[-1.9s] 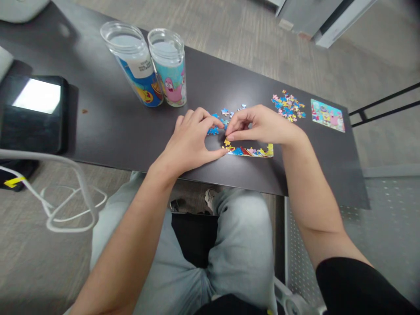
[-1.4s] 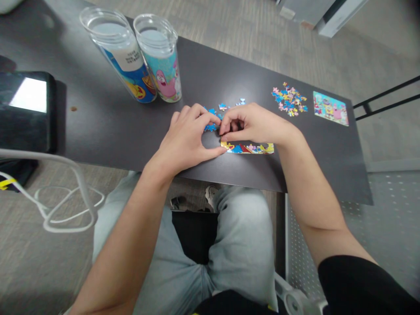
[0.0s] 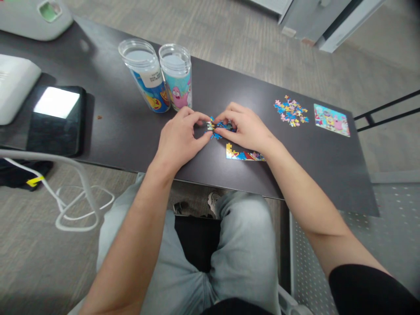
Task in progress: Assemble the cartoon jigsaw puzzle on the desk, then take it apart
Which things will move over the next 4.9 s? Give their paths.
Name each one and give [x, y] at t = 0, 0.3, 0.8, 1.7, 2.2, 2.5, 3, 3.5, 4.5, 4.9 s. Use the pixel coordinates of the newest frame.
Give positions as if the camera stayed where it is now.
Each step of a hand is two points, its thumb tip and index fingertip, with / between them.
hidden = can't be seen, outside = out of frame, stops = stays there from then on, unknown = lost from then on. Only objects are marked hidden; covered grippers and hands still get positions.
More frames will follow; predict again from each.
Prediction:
yellow and white puzzle piece: [211, 126] [210, 127] [210, 128] [210, 128] [219, 123] [232, 127] [230, 142] stops
left hand: [209, 135]/[210, 125] [211, 135]/[207, 125] [211, 135]/[209, 126] [209, 135]/[207, 123] [206, 134]/[207, 124] [219, 142]/[224, 138] [226, 157]/[228, 157] [227, 158]/[226, 158] [220, 139]/[228, 136] [222, 141]/[223, 127]
right hand: [214, 132]/[214, 127] [212, 131]/[210, 128] [211, 133]/[209, 130] [211, 136]/[207, 130] [216, 129]/[215, 124] [227, 135]/[235, 127] [224, 147]/[231, 135] [224, 150]/[228, 135] [244, 120]/[243, 117] [256, 112]/[256, 111]

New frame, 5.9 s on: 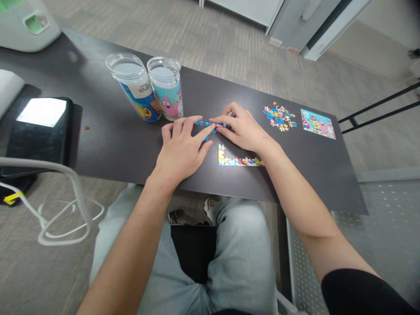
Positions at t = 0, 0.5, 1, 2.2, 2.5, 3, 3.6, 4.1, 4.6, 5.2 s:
blue edge puzzle piece: hidden [215, 128] [213, 135] [222, 141] stops
left hand: [208, 143]/[215, 128] [207, 143]/[205, 126] [207, 144]/[205, 126] [215, 154]/[218, 144] [203, 141]/[202, 126] [205, 139]/[199, 126] [204, 142]/[206, 132] [207, 145]/[209, 130] [196, 137]/[193, 122] [183, 128]/[190, 125]
right hand: [216, 130]/[208, 126] [218, 128]/[214, 128] [214, 138]/[214, 134] [219, 134]/[224, 130] [223, 129]/[231, 124] [213, 138]/[212, 133] [233, 127]/[231, 122] [229, 126]/[227, 123] [242, 116]/[241, 114] [233, 129]/[229, 121]

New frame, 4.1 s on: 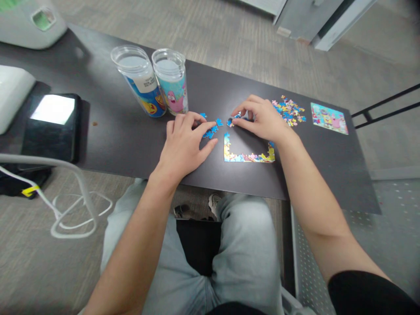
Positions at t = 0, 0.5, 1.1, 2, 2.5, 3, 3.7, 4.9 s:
blue corner puzzle piece: [219, 123] [219, 123] [219, 123] [219, 123] [219, 123] [219, 123] [223, 128] [226, 130]
left hand: [212, 141]/[214, 125] [200, 132]/[198, 118] [188, 124]/[194, 120] [207, 135]/[211, 129] [201, 132]/[200, 120] [214, 143]/[213, 124] [219, 147]/[224, 132] [220, 152]/[225, 141]
right hand: [234, 121]/[232, 118] [248, 111]/[247, 109] [239, 125]/[234, 116] [239, 118]/[232, 117] [247, 113]/[241, 111] [232, 121]/[224, 117] [229, 122]/[223, 119] [226, 132]/[228, 127]

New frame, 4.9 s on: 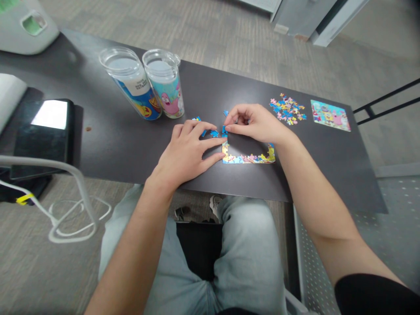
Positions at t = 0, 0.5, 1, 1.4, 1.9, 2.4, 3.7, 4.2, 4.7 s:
left hand: [219, 154]/[224, 142] [217, 150]/[225, 141] [213, 145]/[220, 137] [209, 142]/[210, 139] [206, 143]/[206, 137] [183, 120]/[188, 121] [194, 130]/[192, 128] [196, 131]/[193, 128] [197, 132]/[194, 129]
right hand: [224, 133]/[226, 127] [223, 132]/[226, 125] [223, 125]/[229, 123] [227, 123]/[228, 123] [241, 114]/[241, 111] [245, 111]/[242, 110] [242, 119]/[243, 118] [235, 133]/[242, 128] [234, 116]/[240, 116]

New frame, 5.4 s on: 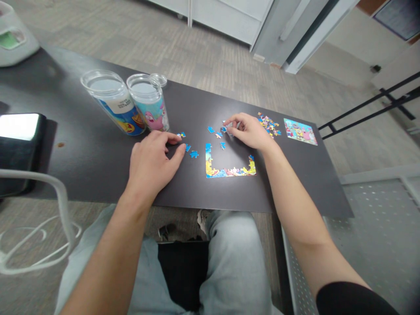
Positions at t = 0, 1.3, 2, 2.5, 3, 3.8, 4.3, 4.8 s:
blue puzzle piece: [224, 129] [224, 129] [217, 147] [216, 146] stops
right hand: [228, 132]/[223, 129] [223, 131]/[228, 128] [216, 148]/[220, 142] [216, 152]/[217, 145] [212, 154]/[215, 146] [223, 148]/[225, 143] [229, 130]/[232, 126] [225, 138]/[228, 133]

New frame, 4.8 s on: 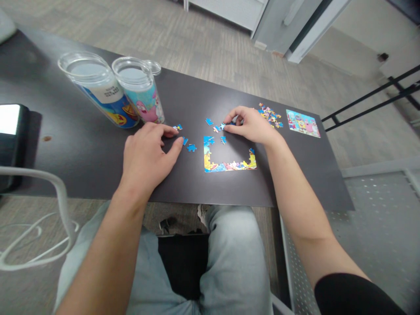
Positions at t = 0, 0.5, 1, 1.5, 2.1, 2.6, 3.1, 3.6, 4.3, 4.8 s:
blue puzzle piece: [233, 126] [233, 126] [233, 126] [233, 126] [234, 127] [222, 134] [214, 140] [213, 140] [217, 141] [218, 140]
left hand: [179, 142]/[176, 139] [179, 142]/[176, 139] [179, 142]/[176, 138] [168, 132]/[173, 135] [170, 140]/[173, 137] [191, 151]/[190, 144] [191, 151]/[189, 147] [196, 158]/[195, 144] [201, 167]/[206, 155] [184, 155]/[181, 143]
right hand: [224, 131]/[227, 126] [222, 131]/[225, 128] [218, 134]/[223, 130] [233, 122]/[234, 119] [231, 133]/[236, 128] [222, 141]/[227, 136] [211, 144]/[217, 138] [209, 144]/[214, 143] [219, 138]/[224, 138] [219, 130]/[227, 130]

